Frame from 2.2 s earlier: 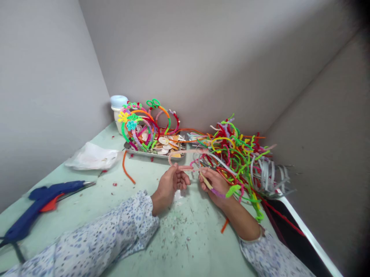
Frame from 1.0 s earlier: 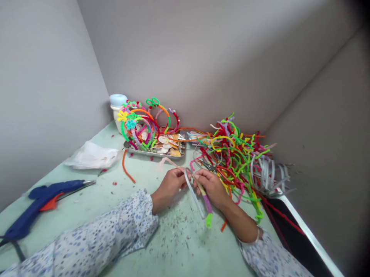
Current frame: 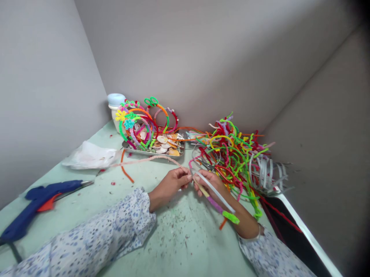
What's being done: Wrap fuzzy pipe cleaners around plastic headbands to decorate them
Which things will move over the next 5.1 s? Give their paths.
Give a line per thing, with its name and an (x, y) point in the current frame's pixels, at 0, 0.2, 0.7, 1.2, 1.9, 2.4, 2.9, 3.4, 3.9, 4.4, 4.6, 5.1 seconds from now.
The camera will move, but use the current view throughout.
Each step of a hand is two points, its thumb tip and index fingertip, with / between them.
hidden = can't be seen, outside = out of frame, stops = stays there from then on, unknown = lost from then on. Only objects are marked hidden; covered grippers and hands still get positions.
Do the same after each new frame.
pale pink pipe cleaner: (151, 158) (153, 162) (152, 160) (155, 158) (160, 153) (187, 152) (188, 152) (186, 149) (188, 150) (190, 149) stops
left hand: (194, 176)/(193, 180) (194, 177)/(191, 181) (196, 181)/(194, 180) (197, 185)/(196, 184) (195, 178)/(194, 175) (194, 175)/(192, 178) (192, 175)/(190, 177) stops
right hand: (196, 177)/(195, 182) (196, 178)/(195, 183) (198, 181)/(198, 185) (199, 185)/(199, 188) (197, 179)/(196, 182) (194, 175)/(193, 178) (193, 175)/(193, 179) stops

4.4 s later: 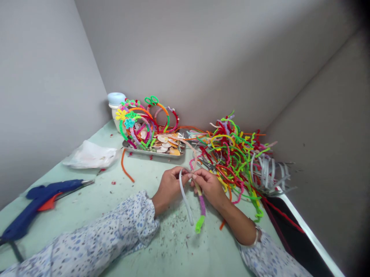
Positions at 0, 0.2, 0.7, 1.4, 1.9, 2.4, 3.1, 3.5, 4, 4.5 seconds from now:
white plastic headband partly wrapped in green, purple and yellow: (190, 173) (190, 173) (190, 174) (189, 174) (190, 172) (189, 173) (190, 176) (192, 177) stops
pale pink pipe cleaner: (191, 148) (192, 149) (193, 148) (193, 150) (184, 148) (189, 149) (188, 147) (187, 144) stops

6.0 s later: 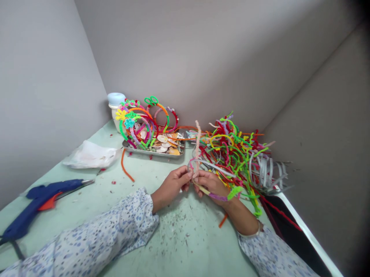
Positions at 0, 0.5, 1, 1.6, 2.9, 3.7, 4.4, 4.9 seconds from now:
pale pink pipe cleaner: (197, 146) (169, 153) (169, 149) (182, 149) (194, 158) (201, 163) (200, 161) (196, 157)
left hand: (194, 173)/(194, 179) (196, 177)/(190, 173) (190, 174)/(189, 175) (189, 173)/(188, 176) (191, 173)/(190, 176) (194, 174)/(190, 178) (194, 176)/(192, 179) (196, 177)/(193, 178)

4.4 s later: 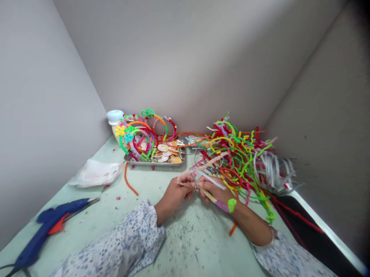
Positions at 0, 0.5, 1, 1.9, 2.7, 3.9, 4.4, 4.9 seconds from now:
pale pink pipe cleaner: (201, 168) (196, 164) (194, 166) (191, 160) (181, 164) (191, 172) (192, 177) (192, 178)
right hand: (198, 183)/(200, 189) (199, 186)/(201, 192) (201, 191)/(202, 197) (199, 185)/(200, 190) (197, 183)/(198, 189) (198, 182)/(197, 187) (196, 182)/(196, 190) (195, 183)/(197, 191)

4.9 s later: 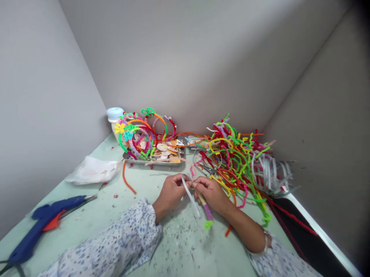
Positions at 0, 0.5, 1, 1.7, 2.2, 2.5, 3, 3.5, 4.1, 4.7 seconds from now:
pale pink pipe cleaner: (191, 178) (191, 178) (190, 163) (181, 162) (169, 170) (169, 170) (173, 170) (174, 171) (166, 175) (166, 175)
left hand: (193, 183)/(193, 185) (193, 183)/(192, 187) (193, 185)/(194, 184) (194, 184)/(193, 184) (194, 185)/(194, 186) (195, 187)/(194, 189) (195, 186)/(194, 186) (200, 189)/(195, 185) (192, 182)/(191, 183) (190, 182)/(189, 186)

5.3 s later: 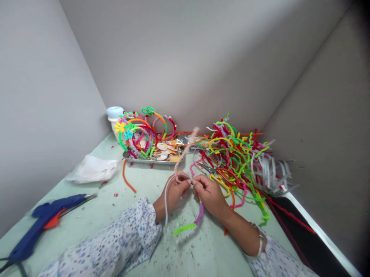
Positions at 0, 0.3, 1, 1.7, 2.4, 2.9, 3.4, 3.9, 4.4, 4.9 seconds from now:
white plastic headband partly wrapped in green, purple and yellow: (190, 179) (190, 180) (190, 180) (191, 175) (203, 171) (197, 174) (192, 175) (191, 178) (194, 181) (195, 183)
pale pink pipe cleaner: (182, 156) (189, 155) (195, 158) (198, 157) (180, 185) (171, 175) (168, 162) (164, 164) (163, 163) (161, 163)
left hand: (192, 181)/(190, 185) (192, 181)/(190, 185) (192, 182)/(190, 183) (190, 176)/(188, 177) (195, 182)/(193, 189) (199, 183)/(196, 179) (194, 178)/(193, 182) (193, 179)/(191, 183) (194, 181)/(193, 183) (196, 184)/(194, 185)
right hand: (194, 182)/(193, 187) (194, 181)/(193, 188) (194, 181)/(194, 188) (196, 178)/(194, 183) (205, 171)/(203, 176) (200, 174)/(199, 179) (196, 179)/(195, 186) (195, 179)/(194, 186) (196, 180)/(196, 187) (199, 183)/(200, 192)

